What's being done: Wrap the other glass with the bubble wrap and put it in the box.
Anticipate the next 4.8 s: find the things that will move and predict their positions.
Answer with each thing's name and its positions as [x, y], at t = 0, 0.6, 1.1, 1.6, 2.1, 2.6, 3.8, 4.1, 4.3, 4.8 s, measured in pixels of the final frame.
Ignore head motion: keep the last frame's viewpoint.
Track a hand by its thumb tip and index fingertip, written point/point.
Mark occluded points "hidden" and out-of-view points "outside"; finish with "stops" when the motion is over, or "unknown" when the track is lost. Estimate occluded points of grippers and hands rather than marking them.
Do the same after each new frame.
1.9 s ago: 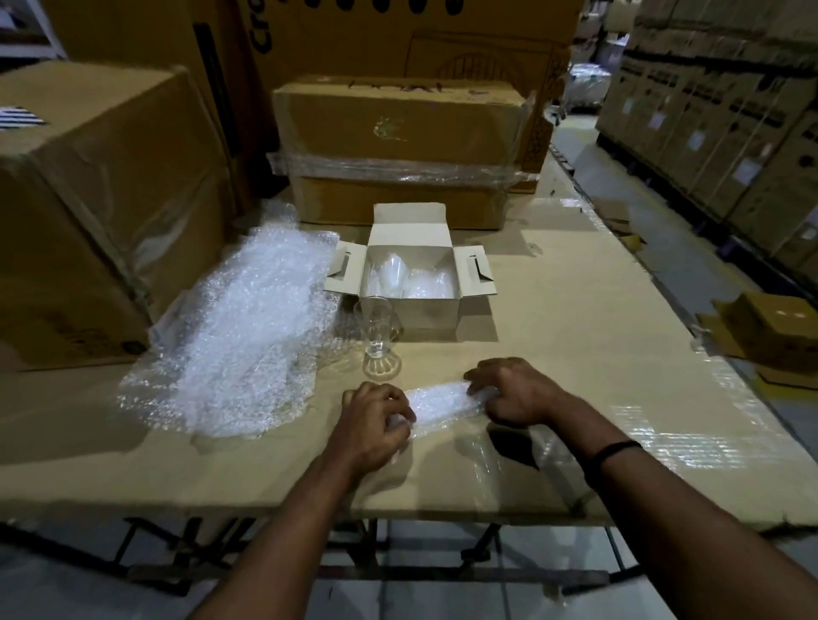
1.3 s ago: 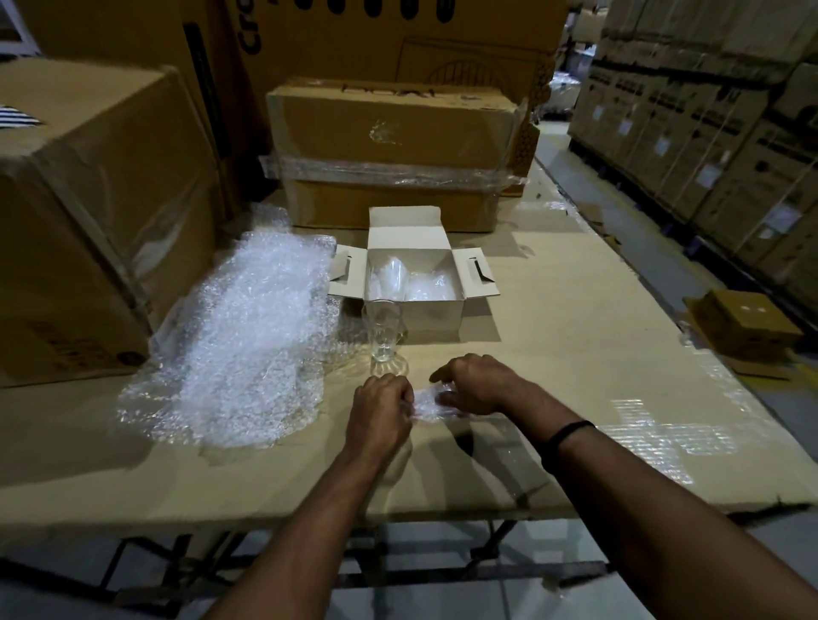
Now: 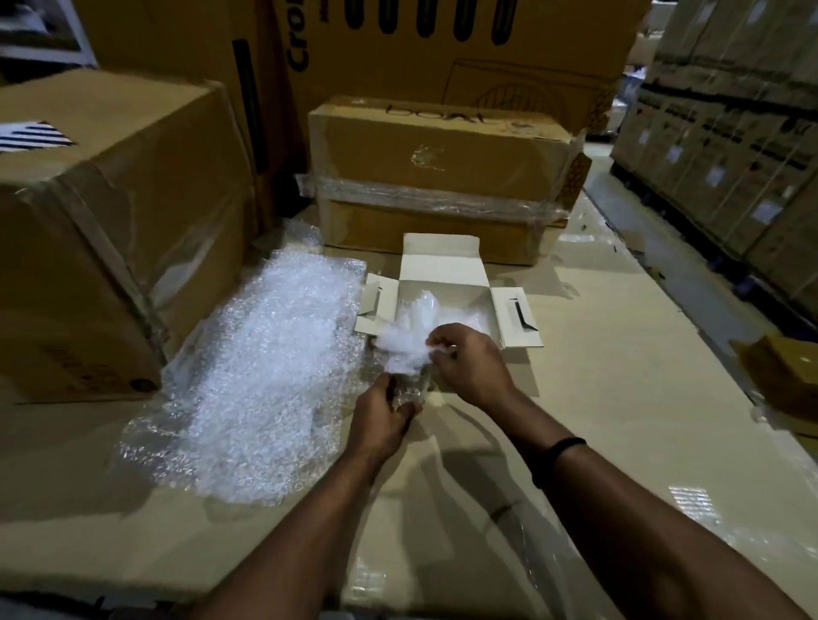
small bubble wrap piece: [404, 348] [412, 364] [410, 375] stops
small bubble wrap piece: hidden hidden hidden hidden [265, 410] [342, 421] [508, 444] [515, 439] [519, 442] [464, 434]
left hand: [419, 404]/[407, 384] [420, 407]/[406, 378] [422, 406]/[409, 375] [411, 408]/[407, 372] [294, 396]/[303, 389] [290, 444]/[308, 431] [513, 462]/[507, 428] [537, 481]/[513, 417] [547, 490]/[535, 438] [429, 470]/[428, 448]
right hand: [436, 351]/[429, 343] [435, 360]/[407, 344] [429, 363]/[406, 354] [461, 390]/[448, 369] [361, 446]/[366, 420] [342, 405]/[348, 414] [568, 417]/[593, 410] [594, 433]/[617, 440] [597, 423]/[605, 423] [485, 469]/[476, 449]

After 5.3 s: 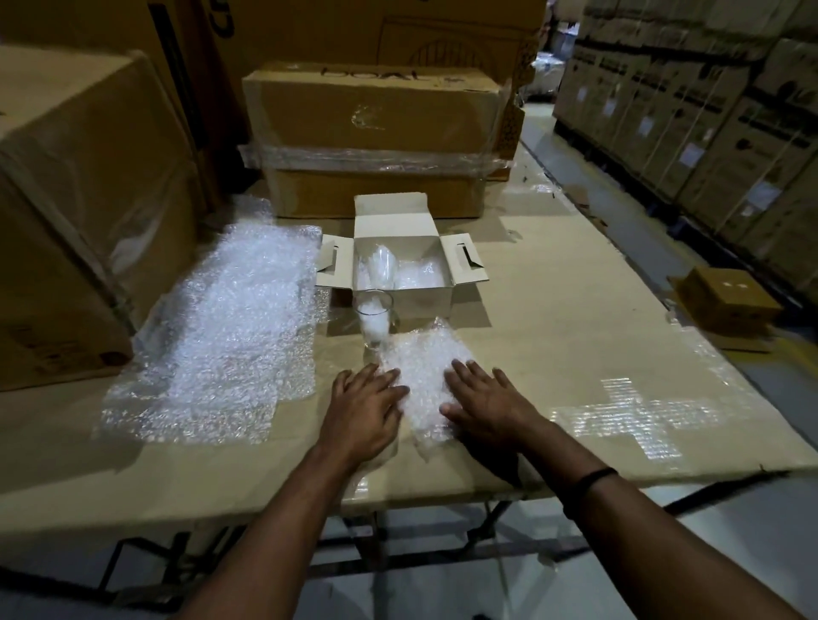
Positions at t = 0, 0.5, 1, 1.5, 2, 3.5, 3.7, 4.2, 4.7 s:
small bubble wrap piece: [424, 381] [439, 385] [411, 366] [419, 377] [447, 334] [365, 303] [368, 307] [362, 304] [369, 312]
left hand: [400, 407]/[406, 393] [420, 403]/[424, 387] [379, 385]/[389, 354] [399, 391]/[411, 380] [383, 354]/[366, 324] [385, 337]/[369, 318] stops
right hand: [439, 406]/[447, 368] [477, 392]/[495, 388] [452, 395]/[436, 378] [437, 382]/[450, 374] [461, 353]/[469, 343] [389, 310]/[374, 300] [400, 316]/[384, 315] [385, 308]/[358, 303] [376, 310]/[356, 304]

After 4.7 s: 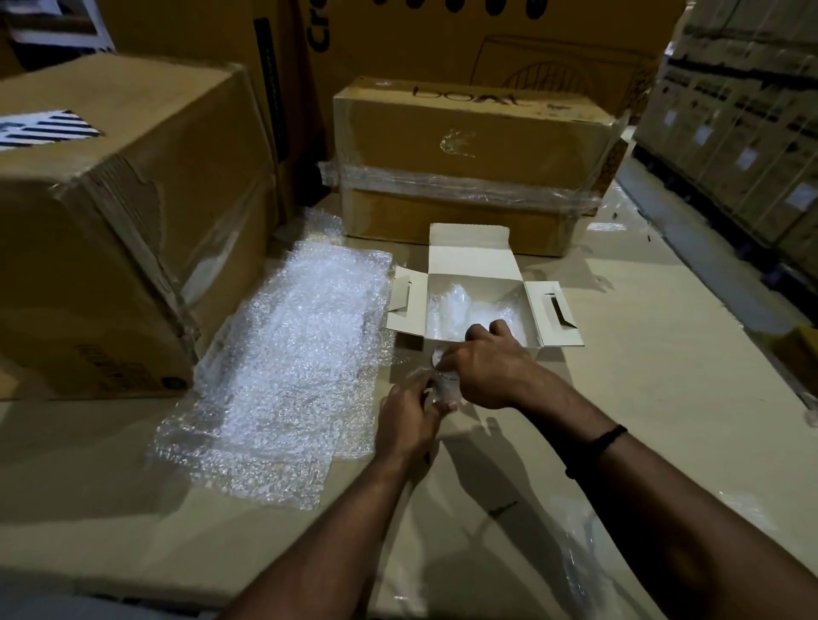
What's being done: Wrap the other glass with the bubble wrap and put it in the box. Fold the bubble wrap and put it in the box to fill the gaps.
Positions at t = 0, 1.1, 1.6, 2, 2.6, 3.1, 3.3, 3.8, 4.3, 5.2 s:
clear footed glass: [446, 389] [454, 382] [500, 327] [505, 317] [495, 321] stops
small bubble wrap piece: [444, 371] [454, 365] [509, 313] [505, 318] [497, 326] stops
large bubble wrap sheet: hidden hidden hidden hidden hidden [280, 380] [280, 380] [278, 379] [275, 377] [275, 396]
left hand: [459, 397]/[443, 375] [451, 389]/[446, 381] [452, 397]/[435, 354] [452, 378]/[430, 331] [450, 373]/[435, 329] [418, 373]/[414, 336] [357, 380]/[356, 360] [337, 390]/[318, 376] [332, 375]/[321, 380] [315, 362]/[318, 368]
right hand: [453, 371]/[429, 358] [443, 384]/[463, 331] [497, 332]/[521, 290] [529, 328]/[492, 299] [496, 329]/[485, 318] [486, 367]/[480, 363] [413, 412]/[415, 391] [362, 415]/[370, 387] [361, 414]/[368, 386] [325, 438]/[355, 398]

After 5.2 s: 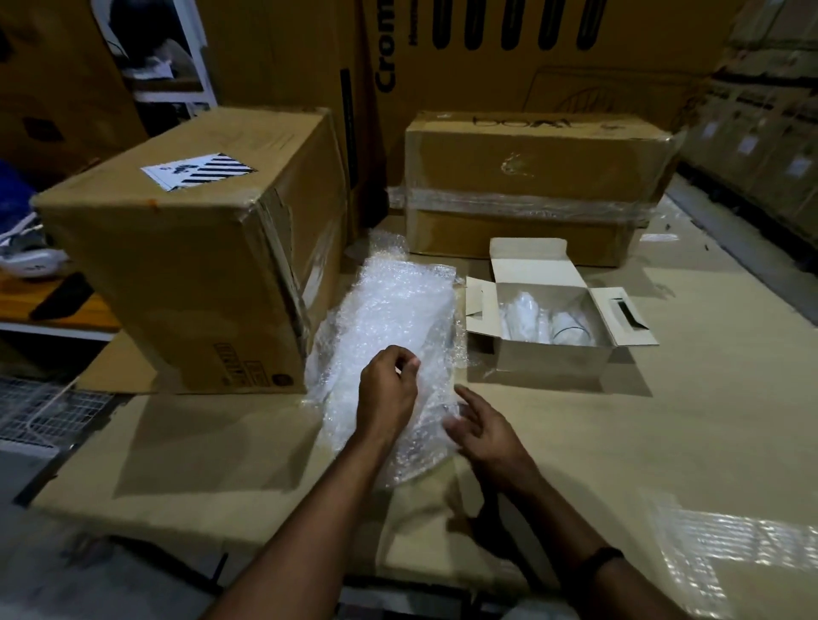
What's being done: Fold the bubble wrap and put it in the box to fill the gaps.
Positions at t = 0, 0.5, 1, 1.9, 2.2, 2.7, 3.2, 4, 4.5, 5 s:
large bubble wrap sheet: [390, 384] [570, 448] [580, 440] [569, 440] [589, 449] [596, 460] [645, 464] [686, 462] [684, 461] [663, 474]
left hand: [412, 359]/[416, 364] [517, 438]/[515, 410] [533, 436]/[521, 415] [498, 438]/[454, 413] [471, 440]/[458, 433] [490, 423]/[486, 412] [546, 437]/[547, 437] [617, 468]/[578, 415] [619, 456]/[569, 439] [560, 427]/[576, 431]
right hand: [434, 422]/[447, 391] [638, 423]/[623, 418] [653, 405]/[674, 371] [624, 456]/[612, 406] [590, 466]/[588, 420] [590, 427]/[584, 415] [588, 403]/[586, 388] [722, 430]/[691, 389] [705, 434]/[693, 410] [661, 425]/[658, 355]

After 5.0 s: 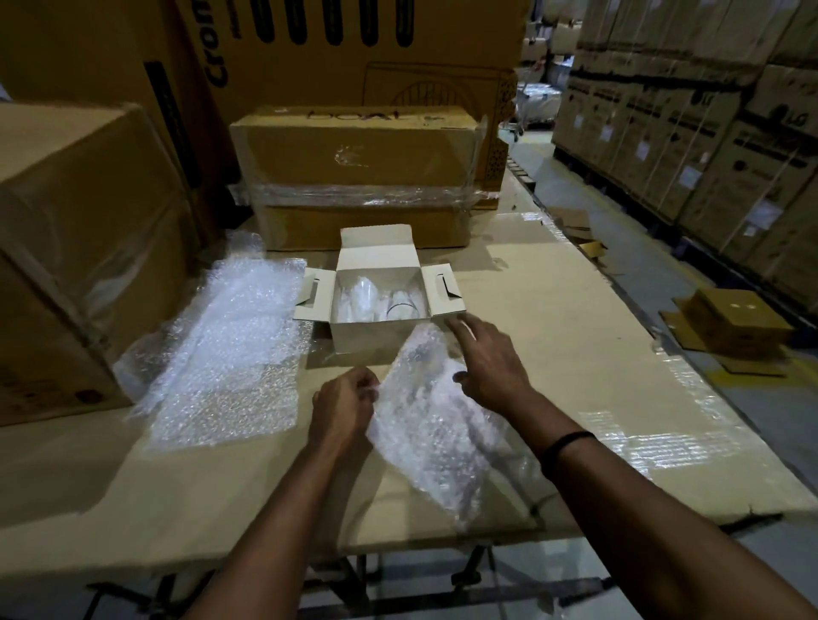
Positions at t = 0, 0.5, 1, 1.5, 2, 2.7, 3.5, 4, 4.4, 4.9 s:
large bubble wrap sheet: [432, 419] [395, 424] [375, 434] [384, 434] [364, 412] [369, 415] [383, 298] [389, 312] [384, 319] [385, 321]
left hand: [368, 395]/[375, 396] [351, 420]/[344, 395] [304, 408]/[322, 397] [379, 468]/[380, 415] [337, 437]/[342, 430] [337, 443]/[337, 390] [337, 312]/[341, 293] [344, 311]/[353, 324] [354, 320]/[371, 316] [352, 331]/[352, 335]
right hand: [456, 379]/[447, 318] [430, 361]/[417, 359] [436, 428]/[427, 406] [405, 432]/[409, 389] [390, 433]/[402, 390] [403, 432]/[411, 386] [426, 287]/[419, 276] [429, 303]/[414, 302] [435, 308]/[407, 317] [431, 308]/[421, 320]

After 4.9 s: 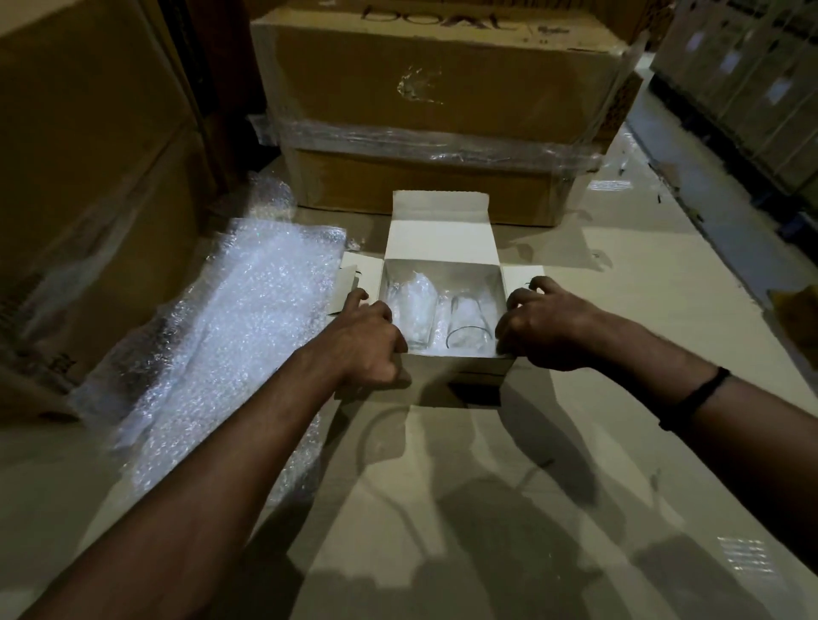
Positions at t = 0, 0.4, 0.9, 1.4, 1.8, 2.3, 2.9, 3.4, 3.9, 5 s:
large bubble wrap sheet: hidden hidden [228, 345] [233, 348] [227, 346] [230, 343] [194, 349] [228, 348] [177, 397] [448, 550]
left hand: [404, 372]/[401, 362] [426, 369]/[440, 373] [400, 369]/[380, 363] [272, 396]/[268, 386] [258, 381]/[256, 373] [262, 352]/[269, 355] [245, 365]/[242, 356] [192, 364]/[193, 350] [167, 354]/[169, 357] [437, 484]/[441, 438]
right hand: [519, 345]/[500, 356] [507, 342]/[484, 352] [517, 342]/[499, 353] [355, 442]/[353, 419] [311, 444]/[314, 394] [313, 445]/[313, 409] [310, 443]/[313, 406] [309, 443]/[311, 402] [313, 423]/[320, 405] [568, 480]/[565, 479]

